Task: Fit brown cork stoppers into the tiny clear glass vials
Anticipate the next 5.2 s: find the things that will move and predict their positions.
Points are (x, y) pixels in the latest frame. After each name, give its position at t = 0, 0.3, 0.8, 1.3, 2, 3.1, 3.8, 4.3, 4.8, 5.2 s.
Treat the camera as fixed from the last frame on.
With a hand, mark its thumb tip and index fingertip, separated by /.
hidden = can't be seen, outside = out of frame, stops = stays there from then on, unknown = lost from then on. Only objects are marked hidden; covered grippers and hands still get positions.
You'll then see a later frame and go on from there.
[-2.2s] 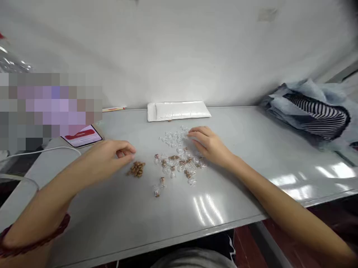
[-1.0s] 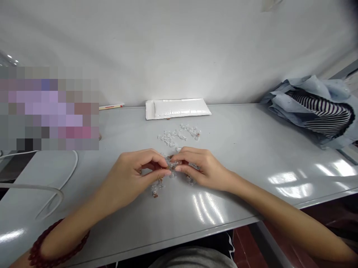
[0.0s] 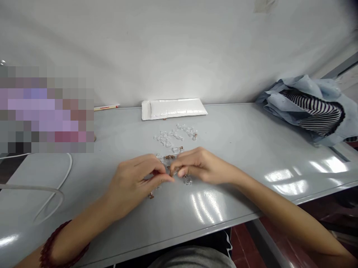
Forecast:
tiny clear glass vial: (175, 173) (189, 146) hidden hidden hidden hidden hidden hidden hidden hidden
tiny clear glass vial: hidden hidden (194, 130) (194, 134) (172, 161) (174, 164) (179, 158) hidden hidden hidden
brown cork stopper: hidden hidden hidden (135, 163) (159, 157) (171, 164) hidden hidden hidden hidden
tiny clear glass vial: hidden hidden hidden hidden hidden hidden hidden (190, 131) (194, 134) (184, 145)
left hand: (173, 174)/(161, 181) (155, 150)/(145, 162) (136, 157)/(134, 163) (131, 165)/(135, 167) (156, 157)/(160, 157) (165, 166)/(176, 166) (133, 156)/(137, 156) (123, 156)/(122, 161) (118, 159)/(116, 165) (148, 150)/(148, 151)
right hand: (178, 170)/(174, 181) (191, 146)/(186, 147) (197, 131)/(191, 130) (196, 137)/(194, 136) (173, 165)/(167, 161) (173, 169)/(167, 169) (179, 161)/(177, 161) (193, 133)/(190, 133) (195, 135)/(196, 138) (187, 144)/(186, 144)

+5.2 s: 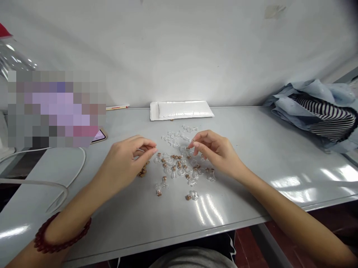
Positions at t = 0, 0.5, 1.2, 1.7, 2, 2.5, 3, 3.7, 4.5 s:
tiny clear glass vial: (191, 146) (180, 167) (179, 167) hidden hidden hidden hidden hidden hidden
brown cork stopper: (156, 147) (177, 169) (176, 167) hidden hidden hidden hidden hidden hidden
tiny clear glass vial: hidden hidden hidden hidden (197, 130) (196, 136) (180, 163) (182, 165) (192, 150)
brown cork stopper: hidden hidden hidden hidden hidden (157, 152) (177, 167) (181, 162) hidden
left hand: (156, 149)/(156, 150) (177, 168)/(175, 172) (176, 161)/(165, 170) (150, 163)/(149, 165) (148, 163)/(145, 168) (159, 153)/(154, 157) (177, 168)/(175, 172) (180, 172)/(181, 164) (148, 152)/(148, 156)
right hand: (194, 144)/(193, 145) (182, 166)/(178, 168) (184, 166)/(178, 168) (194, 146)/(189, 146) (199, 133)/(194, 127) (197, 138)/(194, 135) (183, 164)/(173, 165) (181, 165)/(183, 178) (195, 150)/(195, 154)

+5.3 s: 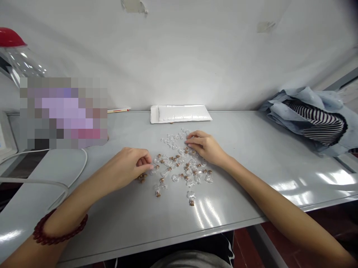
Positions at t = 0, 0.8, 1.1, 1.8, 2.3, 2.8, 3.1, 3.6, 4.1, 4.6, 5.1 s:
tiny clear glass vial: (186, 142) (181, 163) (180, 167) (187, 152) hidden hidden hidden hidden hidden hidden hidden
brown cork stopper: (152, 164) (179, 169) (178, 169) hidden hidden hidden hidden hidden hidden hidden hidden
tiny clear glass vial: hidden hidden hidden hidden (185, 129) (193, 135) (175, 159) (177, 163) (175, 166) (181, 155) hidden
brown cork stopper: hidden hidden hidden hidden (137, 172) (157, 154) (170, 157) (174, 159) (174, 164) hidden hidden
left hand: (154, 165)/(150, 170) (178, 169)/(176, 173) (182, 171)/(175, 175) (137, 163)/(139, 163) (130, 172)/(131, 175) (156, 156)/(157, 160) (168, 155)/(171, 158) (171, 160)/(176, 161) (173, 166)/(179, 162) (164, 153)/(161, 147) (128, 177)/(138, 176)
right hand: (190, 143)/(183, 146) (180, 161)/(176, 162) (180, 167)/(176, 169) (189, 153)/(188, 154) (187, 129)/(188, 125) (195, 135)/(191, 132) (178, 162)/(172, 158) (178, 164)/(174, 159) (177, 167)/(178, 156) (183, 157)/(181, 156) (187, 153)/(184, 154)

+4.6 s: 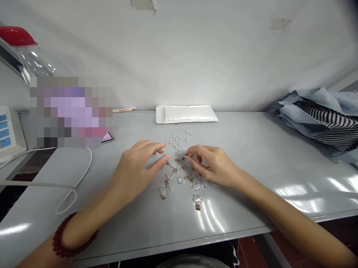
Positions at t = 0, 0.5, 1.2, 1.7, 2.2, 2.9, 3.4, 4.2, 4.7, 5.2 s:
tiny clear glass vial: hidden hidden hidden (189, 143) (191, 144) (184, 172) (183, 171) (182, 166) (182, 167) (189, 154)
brown cork stopper: hidden hidden (150, 176) (159, 164) (168, 161) (181, 172) (181, 170) hidden hidden hidden
left hand: (170, 155)/(167, 148) (133, 178)/(143, 177) (148, 177)/(145, 180) (160, 166)/(160, 168) (172, 163)/(165, 161) (181, 172)/(181, 175) (183, 173)/(184, 170) (183, 169)/(184, 164) (182, 171)/(187, 167) (133, 167)/(138, 165)
right hand: (189, 159)/(186, 158) (193, 154)/(189, 155) (194, 141)/(183, 143) (191, 144)/(188, 145) (192, 145)/(191, 147) (184, 174)/(180, 176) (182, 169)/(176, 171) (181, 166)/(175, 156) (181, 167)/(176, 155) (190, 156)/(186, 149)

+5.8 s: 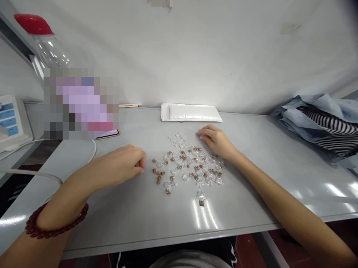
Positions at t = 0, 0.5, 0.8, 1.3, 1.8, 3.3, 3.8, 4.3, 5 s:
tiny clear glass vial: (198, 134) (202, 139) (189, 161) (193, 165) (192, 188) hidden hidden hidden hidden
brown cork stopper: hidden (162, 152) (186, 167) (189, 166) (189, 190) hidden hidden hidden hidden
tiny clear glass vial: hidden hidden hidden hidden hidden (187, 144) (187, 156) (188, 160) (183, 169)
brown cork stopper: hidden hidden hidden hidden hidden hidden (184, 160) (185, 162) (180, 169)
left hand: (134, 168)/(134, 173) (162, 153)/(161, 156) (186, 168)/(185, 169) (188, 168)/(188, 170) (192, 193)/(185, 195) (155, 152)/(152, 158) (184, 160)/(179, 162) (185, 163)/(182, 166) (180, 173)/(165, 176)
right hand: (202, 136)/(196, 136) (201, 140)/(200, 141) (190, 159)/(185, 159) (192, 164)/(186, 167) (195, 186)/(190, 196) (193, 148)/(183, 145) (189, 156)/(185, 151) (189, 161)/(183, 158) (185, 165)/(177, 171)

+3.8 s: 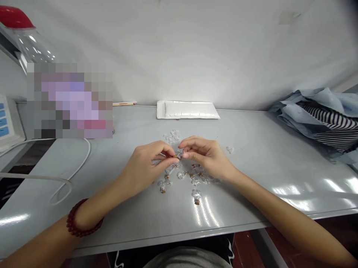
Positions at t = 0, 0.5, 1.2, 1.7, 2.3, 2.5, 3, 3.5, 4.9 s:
tiny clear glass vial: (181, 154) (181, 158) (177, 167) hidden hidden hidden hidden hidden hidden
brown cork stopper: (177, 158) (179, 161) (174, 167) hidden hidden hidden hidden hidden hidden
tiny clear glass vial: hidden hidden hidden hidden (181, 142) (176, 153) (179, 155) (183, 143) hidden
brown cork stopper: hidden hidden hidden (153, 173) (169, 147) (172, 151) (177, 153) hidden hidden
left hand: (178, 158)/(173, 160) (179, 161)/(175, 164) (173, 171)/(158, 175) (145, 177)/(142, 183) (170, 150)/(170, 150) (172, 150)/(172, 151) (174, 154)/(179, 155) (154, 152)/(159, 153) (184, 167)/(185, 167)
right hand: (183, 154)/(179, 149) (183, 159)/(176, 156) (178, 164)/(170, 169) (184, 146)/(180, 143) (182, 143)/(176, 144) (177, 154)/(170, 154) (179, 155)/(174, 156) (188, 142)/(184, 141) (187, 163)/(183, 159)

